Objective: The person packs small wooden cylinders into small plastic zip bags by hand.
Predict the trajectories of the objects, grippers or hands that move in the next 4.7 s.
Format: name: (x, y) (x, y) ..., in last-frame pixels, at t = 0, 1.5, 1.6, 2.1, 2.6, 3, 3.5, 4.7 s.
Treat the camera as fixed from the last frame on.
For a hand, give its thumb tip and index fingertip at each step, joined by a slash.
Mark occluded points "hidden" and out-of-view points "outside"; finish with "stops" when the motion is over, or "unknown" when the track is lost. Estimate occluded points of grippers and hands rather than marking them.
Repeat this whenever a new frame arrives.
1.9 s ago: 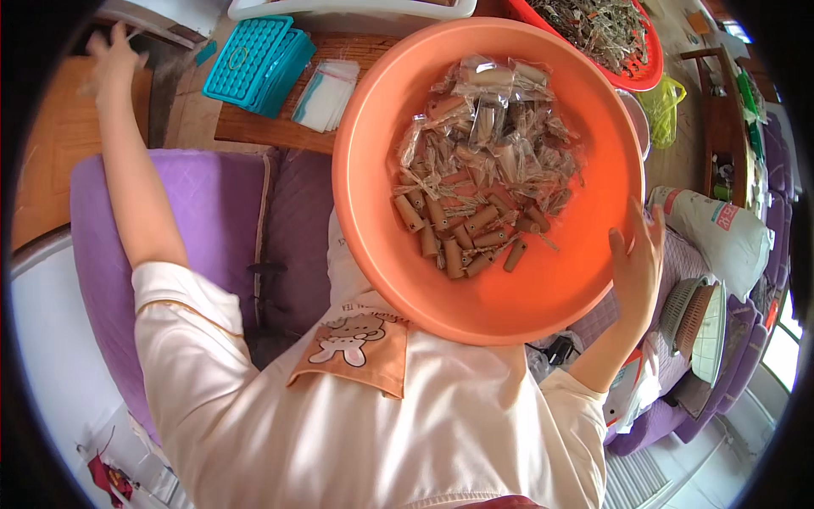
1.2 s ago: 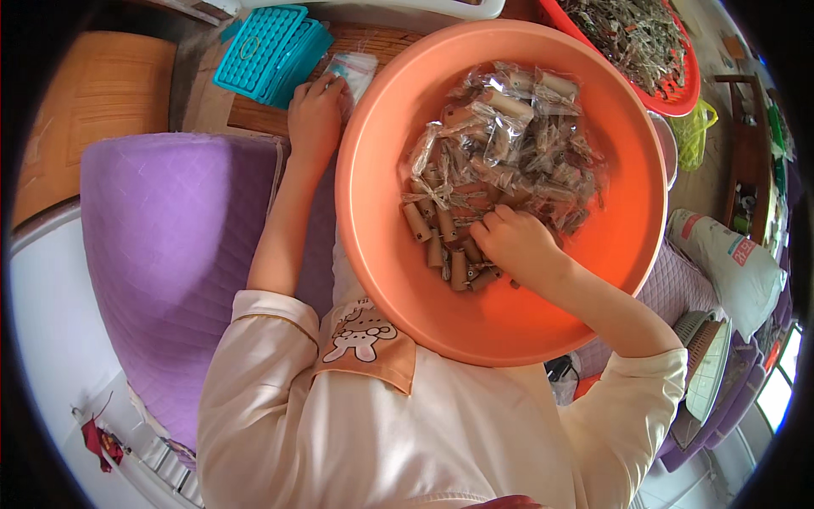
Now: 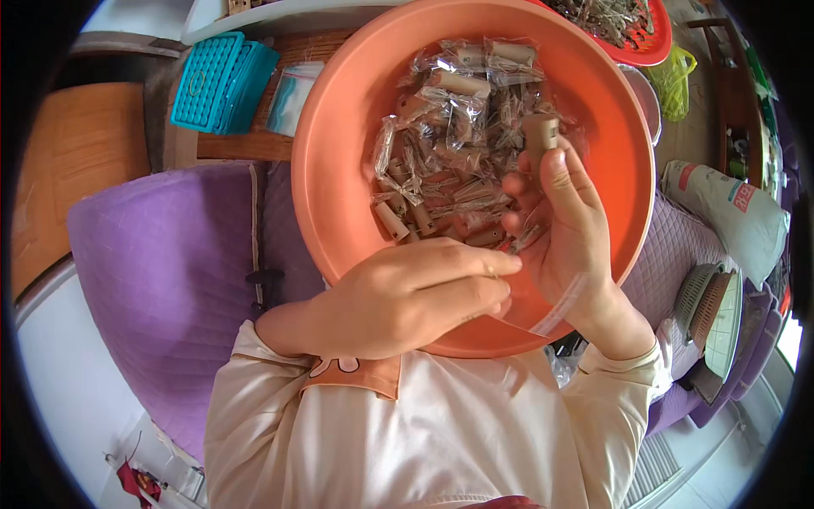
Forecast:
small wooden cylinder with cord: (542, 137) (577, 200) (580, 201) (552, 244) (533, 233) (540, 214) (526, 213) (544, 240)
small clear zip bag: (541, 303) (487, 216) (491, 213) (499, 216) (475, 229) (482, 218) (490, 217) (474, 211)
left hand: (486, 312)/(496, 297) (461, 250)/(460, 191) (460, 249)/(460, 189) (465, 252)/(468, 192) (494, 259)/(504, 184) (488, 260)/(493, 169) (479, 252)/(485, 177) (479, 262)/(487, 168)
right hand: (560, 149)/(531, 134) (575, 222)/(591, 183) (576, 224)/(598, 189) (548, 271)/(574, 228) (568, 246)/(544, 207) (577, 228)/(545, 188) (550, 231)/(531, 196) (538, 263)/(575, 231)

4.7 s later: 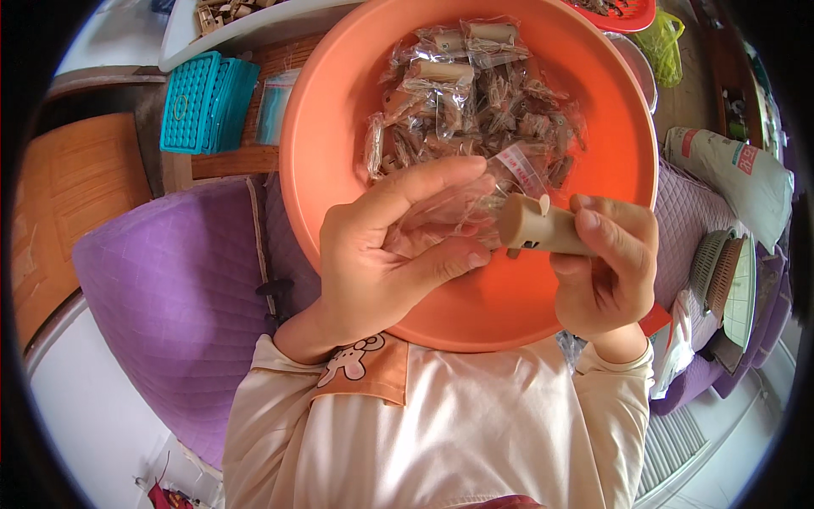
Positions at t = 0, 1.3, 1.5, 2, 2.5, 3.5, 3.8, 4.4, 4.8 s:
small wooden cylinder with cord: (544, 229) (512, 225) (495, 230) (476, 211) (441, 212) (483, 212) hidden hidden hidden
small clear zip bag: (464, 206) (468, 230) (478, 233) (473, 217) (461, 200) (495, 197) (510, 152) (499, 166) (490, 177)
left hand: (477, 259)/(472, 159) (484, 251)/(495, 179) (484, 251)/(499, 188) (479, 246)/(484, 175) (489, 231)/(478, 141) (520, 253)/(446, 140) (525, 259)/(509, 181) (461, 190)/(486, 167) (231, 116)/(236, 113)
right hand: (541, 253)/(577, 217) (536, 234)/(531, 200) (525, 227)/(532, 193) (513, 204)/(511, 170) (482, 253)/(488, 198) (519, 217)/(487, 167) (523, 207)/(469, 163) (502, 227)/(486, 176) (530, 191)/(504, 153)

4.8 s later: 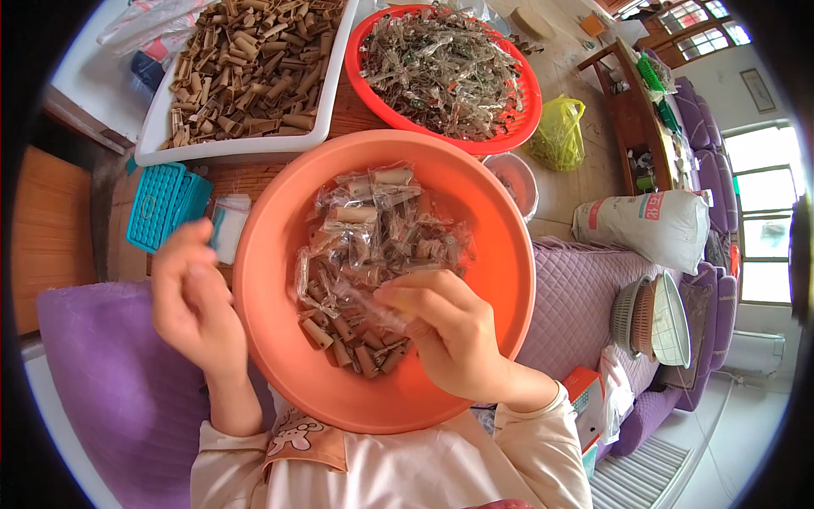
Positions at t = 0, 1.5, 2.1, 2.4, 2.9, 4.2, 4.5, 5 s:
small wooden cylinder with cord: hidden (398, 364) (434, 377) (437, 251) hidden hidden hidden hidden
small clear zip bag: (379, 305) (397, 352) (437, 372) (440, 250) hidden hidden hidden hidden
small wooden cylinder with cord: hidden hidden hidden hidden hidden (467, 332) (470, 290) (439, 323)
small clear zip bag: hidden hidden hidden hidden hidden (228, 216) (185, 233) (390, 388)
left hand: (212, 255)/(216, 254) (375, 323)/(370, 325) (370, 334)/(371, 338) (211, 270)/(219, 254) (227, 233)/(222, 218) (230, 228)/(218, 214) (180, 246)/(170, 240) (383, 380)/(383, 344)
right hand: (409, 310)/(385, 290) (425, 323)/(384, 313) (457, 298)/(450, 336) (505, 243)/(482, 254) (373, 338)/(355, 327) (482, 334)/(458, 320) (483, 310)/(459, 282) (456, 342)/(420, 303)

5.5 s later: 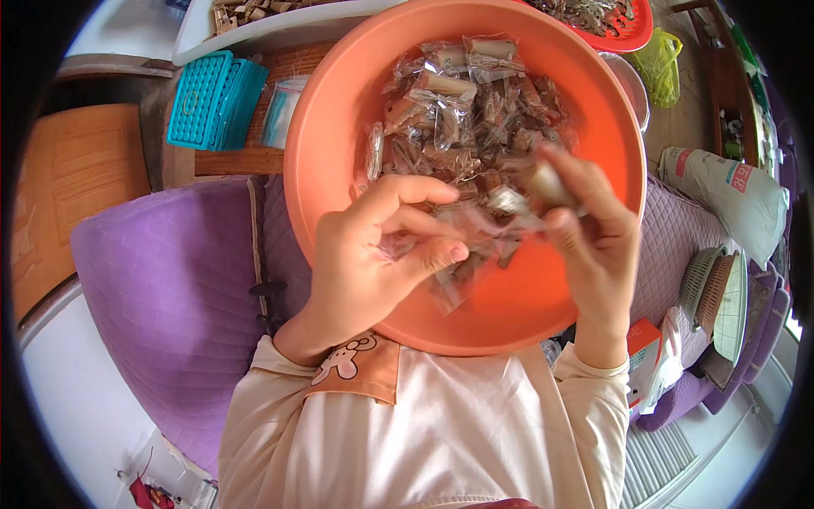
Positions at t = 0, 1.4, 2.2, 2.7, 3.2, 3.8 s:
small wooden cylinder with cord: (548, 185) (500, 218) (480, 205) (492, 203) (493, 209) (495, 215)
small clear zip bag: (464, 248) (452, 222) (477, 199) (513, 190) (504, 200) (495, 209)
left hand: (464, 248)/(446, 194) (477, 240)/(480, 171) (503, 243)/(458, 109) (520, 229)/(475, 114) (497, 198)/(517, 178) (388, 170)/(400, 166)
right hand: (542, 214)/(548, 155) (505, 247)/(516, 199) (468, 264)/(491, 199) (532, 222)/(515, 136) (501, 234)/(491, 182) (538, 210)/(503, 176)

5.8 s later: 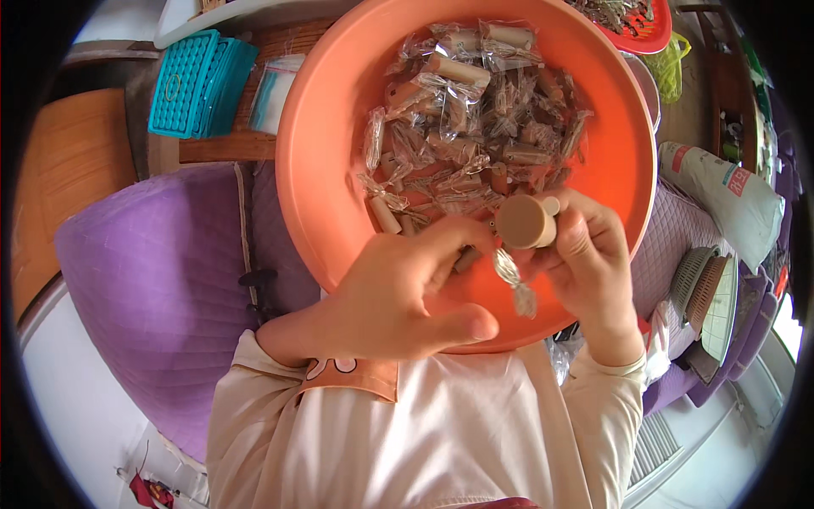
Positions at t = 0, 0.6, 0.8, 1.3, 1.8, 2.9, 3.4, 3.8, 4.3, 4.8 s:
small wooden cylinder with cord: (525, 221) (518, 234) (525, 227) (595, 198) (574, 189) (523, 128) (477, 146) (475, 172) (488, 169) (502, 166)
small clear zip bag: hidden hidden hidden hidden (288, 81) (383, 103) (396, 160) (436, 188) (471, 183) (516, 149)
left hand: (492, 306)/(476, 249) (505, 276)/(470, 273) (488, 253)/(460, 248) (276, 108)/(269, 96) (281, 106)/(272, 106) (342, 159)/(327, 109) (418, 188)/(401, 120) (451, 199)/(449, 137) (480, 173)/(462, 103) (429, 146)/(369, 46)
right hand: (559, 219)/(509, 214) (529, 274)/(495, 224) (531, 271)/(501, 233) (585, 236)/(575, 178) (574, 223)/(560, 178) (559, 192)/(585, 105) (523, 159)/(516, 112) (502, 157)/(485, 135) (476, 233)/(483, 133) (546, 152)/(503, 125)

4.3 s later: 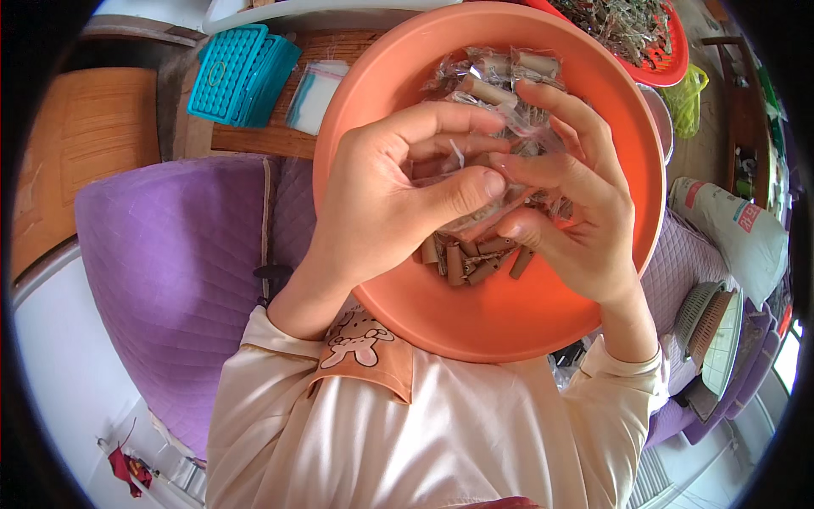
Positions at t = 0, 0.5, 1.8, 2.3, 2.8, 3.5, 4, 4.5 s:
small wooden cylinder with cord: (512, 182) (524, 180) (509, 262) (566, 208) (609, 128) stops
small clear zip bag: (496, 191) (537, 166) (519, 259) (566, 206) (607, 125) stops
left hand: (506, 181)/(494, 121) (469, 149)/(426, 62) (505, 208)/(492, 202) (381, 78)/(374, 82) (141, 58)/(141, 39) (100, 53)/(112, 51) (253, 55)/(258, 42) (309, 106)/(306, 86)
right hand: (498, 233)/(510, 149) (563, 170)/(528, 144) (591, 239)/(510, 199) (644, 197)/(617, 216) (747, 365)/(763, 322) (707, 461)/(705, 460) (708, 462)/(703, 465) (531, 195)/(548, 187)

